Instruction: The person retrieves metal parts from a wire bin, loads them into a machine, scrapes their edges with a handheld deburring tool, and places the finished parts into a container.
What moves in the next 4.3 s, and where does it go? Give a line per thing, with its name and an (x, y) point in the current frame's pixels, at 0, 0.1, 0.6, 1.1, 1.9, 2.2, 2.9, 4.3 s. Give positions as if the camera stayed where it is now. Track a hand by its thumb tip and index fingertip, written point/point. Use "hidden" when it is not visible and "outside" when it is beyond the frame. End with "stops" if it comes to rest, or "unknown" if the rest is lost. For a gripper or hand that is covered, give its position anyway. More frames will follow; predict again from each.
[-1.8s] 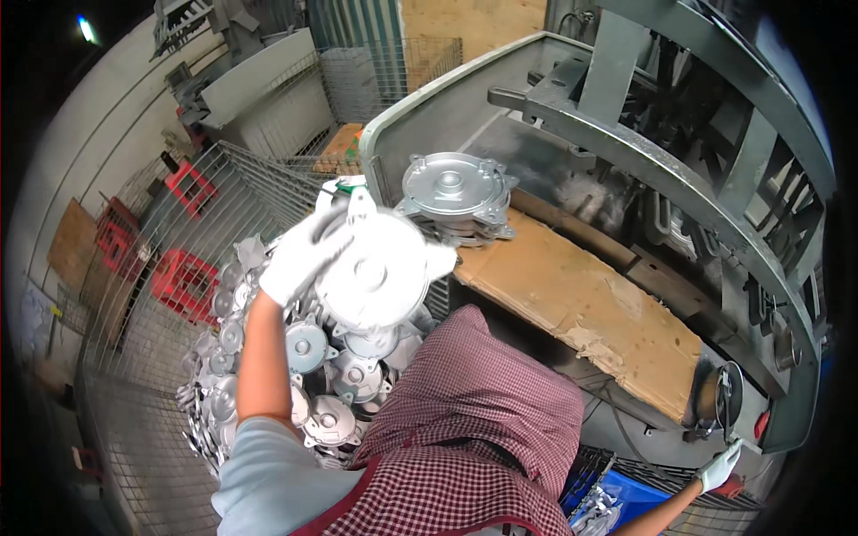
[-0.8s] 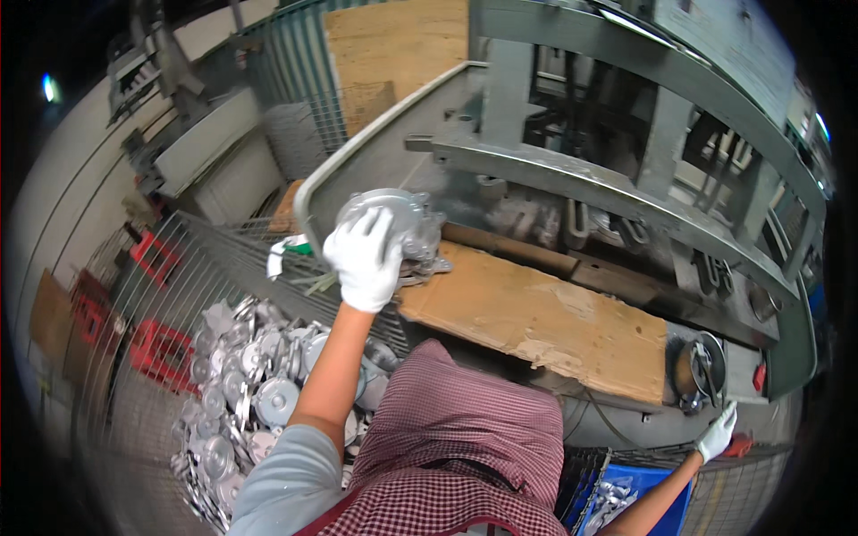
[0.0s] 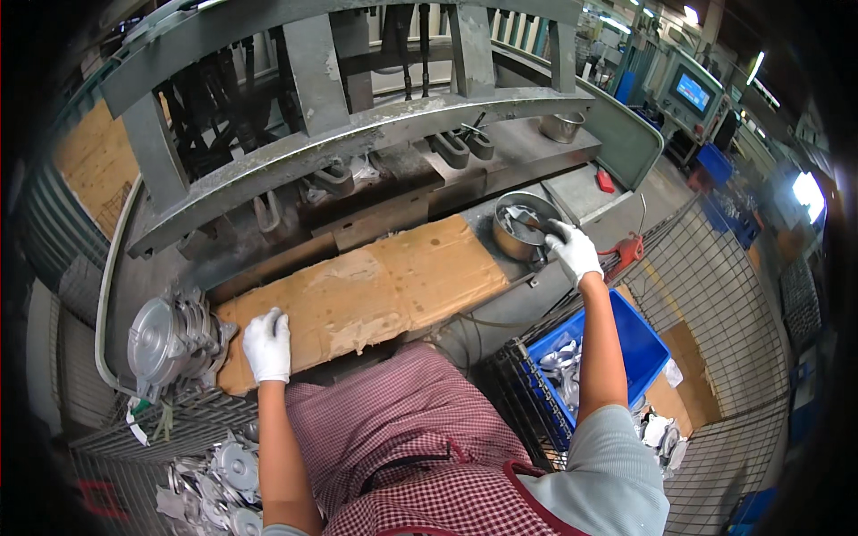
thin dark-handled brush: (535, 224) (544, 222) (489, 190) (479, 136) (379, 142) (341, 147) (252, 185) (530, 226)
right hand: (545, 237)/(555, 219) (551, 232)/(559, 217) (497, 200)/(498, 191) (472, 147)/(480, 146) (333, 154)/(333, 140) (337, 149)/(345, 151) (249, 198)/(252, 186) (549, 227)/(558, 224)

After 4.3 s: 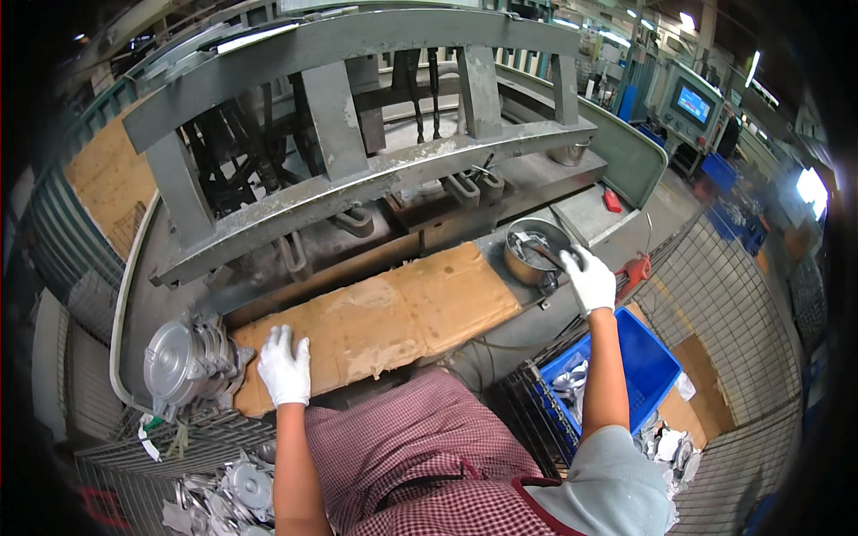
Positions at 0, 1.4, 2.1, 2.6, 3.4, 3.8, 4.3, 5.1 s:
red air blow gun with hose: (637, 269) (637, 269) (637, 269) (637, 269) (565, 253) (476, 198) (452, 174) (643, 273)
left hand: (303, 344)/(284, 329) (309, 349)/(294, 336) (306, 351)/(291, 339) (309, 348)/(294, 336) (313, 348)/(298, 337) stops
right hand: (564, 254)/(573, 250) (586, 258)/(589, 260) (586, 258)/(589, 261) (627, 245)/(628, 242) (549, 261)/(556, 252) (469, 212)/(488, 210) (443, 185)/(459, 188) (616, 254)/(643, 243)

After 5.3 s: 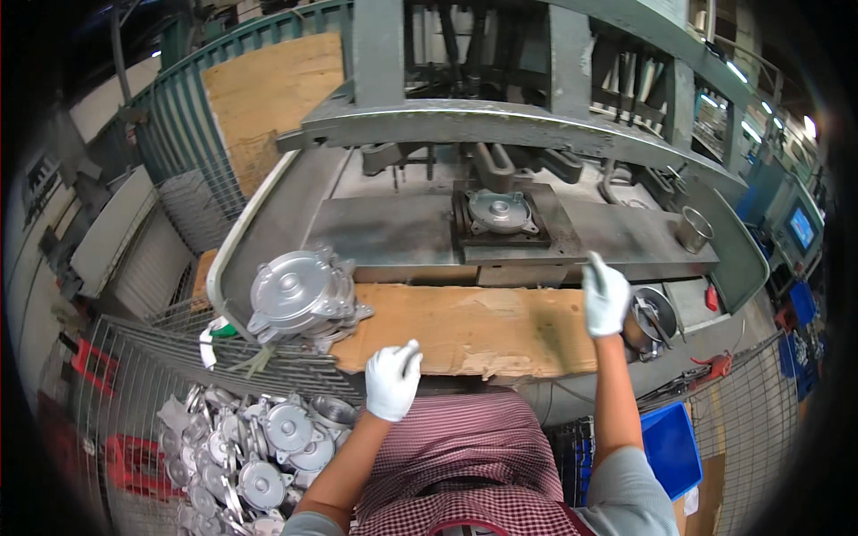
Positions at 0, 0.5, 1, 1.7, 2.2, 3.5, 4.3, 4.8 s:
round cast metal cover with four lugs: (291, 288) (291, 288) (368, 265) (436, 207) (437, 215) stops
round cast metal cover with four lugs: (499, 210) (432, 233) (488, 336) (488, 336) (488, 336) (487, 335) (489, 337) (487, 355)
red air blow gun with hose: (719, 364) (719, 364) (719, 364) (719, 364) (719, 364) (519, 345) (572, 366) (706, 325)
left hand: (418, 357)/(416, 347) (299, 330)/(277, 304) (389, 314)/(375, 301) (437, 233)/(430, 231) (459, 274)/(449, 256) (479, 370)/(449, 316) (474, 371)/(456, 321) (473, 399)/(456, 369)
right hand: (586, 271)/(589, 257) (439, 266)/(451, 252) (499, 374)/(518, 373) (686, 335)/(682, 343) (694, 344)/(696, 341) (511, 361)/(532, 346) (564, 383)/(586, 369) (690, 328)/(703, 315)

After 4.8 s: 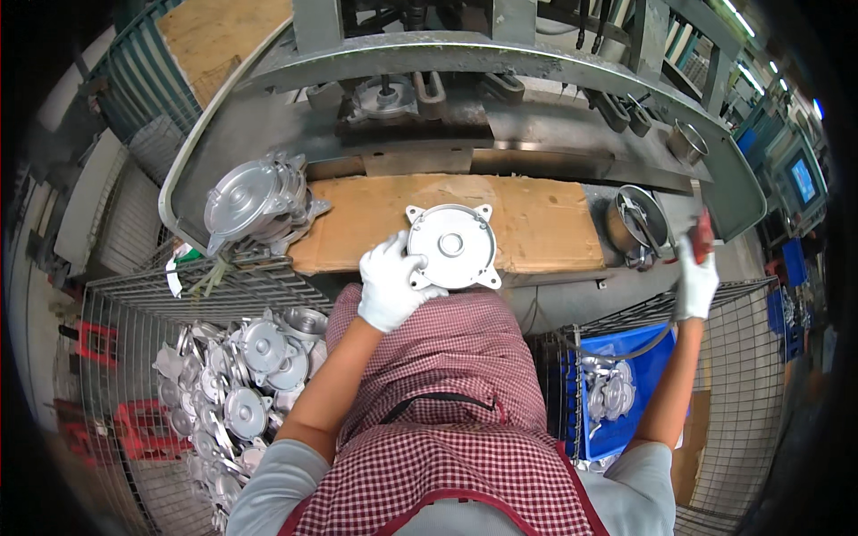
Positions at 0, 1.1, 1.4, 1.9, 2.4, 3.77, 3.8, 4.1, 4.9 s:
round cast metal cover with four lugs: (450, 245) (561, 349) (599, 372) (610, 373) stops
thin dark-handled brush: (642, 228) (642, 228) (642, 228) (652, 236) (657, 231) (601, 124) (613, 137) (649, 223) (648, 223)
red air blow gun with hose: (701, 237) (713, 290) stops
left hand: (442, 297)/(421, 263) (483, 317)/(480, 277) (384, 222)/(370, 203) (397, 226)/(388, 212) (398, 226)/(388, 212) (401, 224)/(393, 216) (400, 224)/(392, 216) (398, 223)/(390, 214) (410, 311)/(397, 283)
right hand: (683, 238)/(697, 228) (580, 342)/(566, 333) (603, 379)/(601, 382) (647, 260)/(660, 256) (661, 245)/(673, 235) (616, 145)/(621, 141) (626, 160)/(633, 154) (648, 239)/(659, 230) (688, 252)/(695, 244)

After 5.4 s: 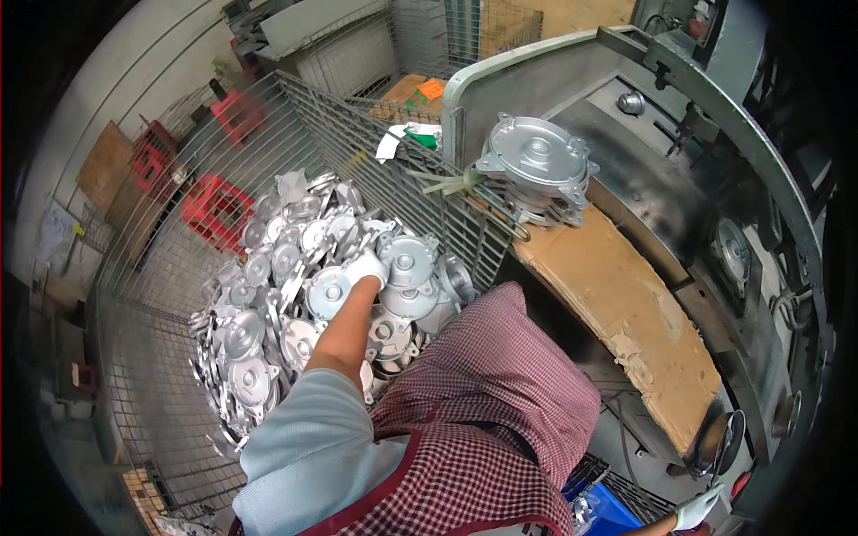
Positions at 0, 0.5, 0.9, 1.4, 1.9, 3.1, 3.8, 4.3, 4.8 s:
round cast metal cover with four lugs: (359, 255) (370, 198) (510, 133) (531, 136) stops
thin dark-handled brush: (725, 444) (725, 444) (725, 444) (725, 444) (725, 444) (725, 447) (750, 383) (767, 373) (712, 450)
left hand: (386, 258)/(365, 245) (343, 194)/(322, 163) (467, 112)/(454, 97) (587, 268)/(598, 249) (596, 248)/(602, 216) (591, 247)/(589, 239) stops
right hand: (719, 487)/(722, 488) (713, 491)/(716, 492) (714, 481)/(715, 483) (717, 483)/(714, 485) (714, 488)/(711, 490) (722, 466)/(726, 463) (743, 413)/(749, 408) (768, 386)/(769, 388) (719, 472)/(723, 480)

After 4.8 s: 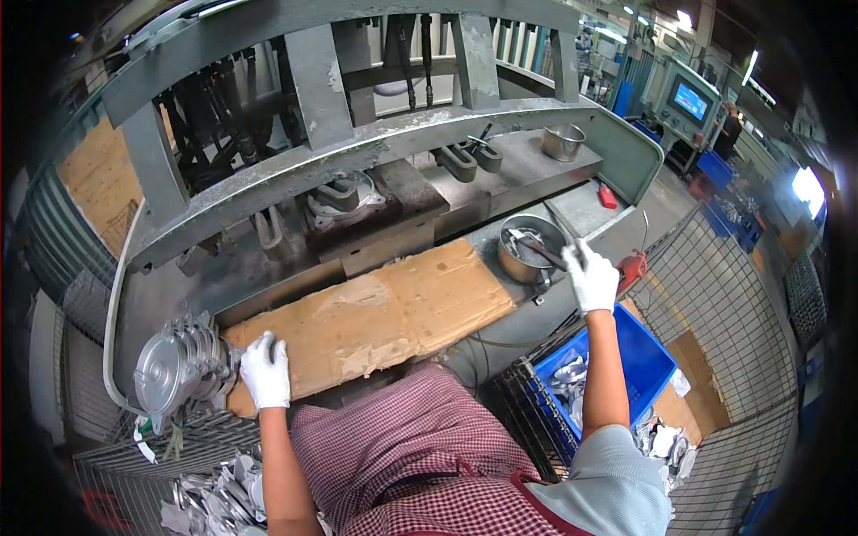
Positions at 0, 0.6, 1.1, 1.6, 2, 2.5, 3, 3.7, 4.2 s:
left hand: (279, 345)/(270, 339) (283, 350)/(274, 342) (287, 352)/(270, 334) (293, 357)/(280, 341) (285, 351)/(270, 336) (288, 356)/(275, 339) (284, 352)/(270, 337) stops
right hand: (565, 254)/(581, 244) (586, 252)/(589, 254) (583, 254)/(587, 255) (582, 254)/(586, 256) (583, 254)/(586, 254) (584, 252)/(587, 254) (586, 250)/(589, 254) stops

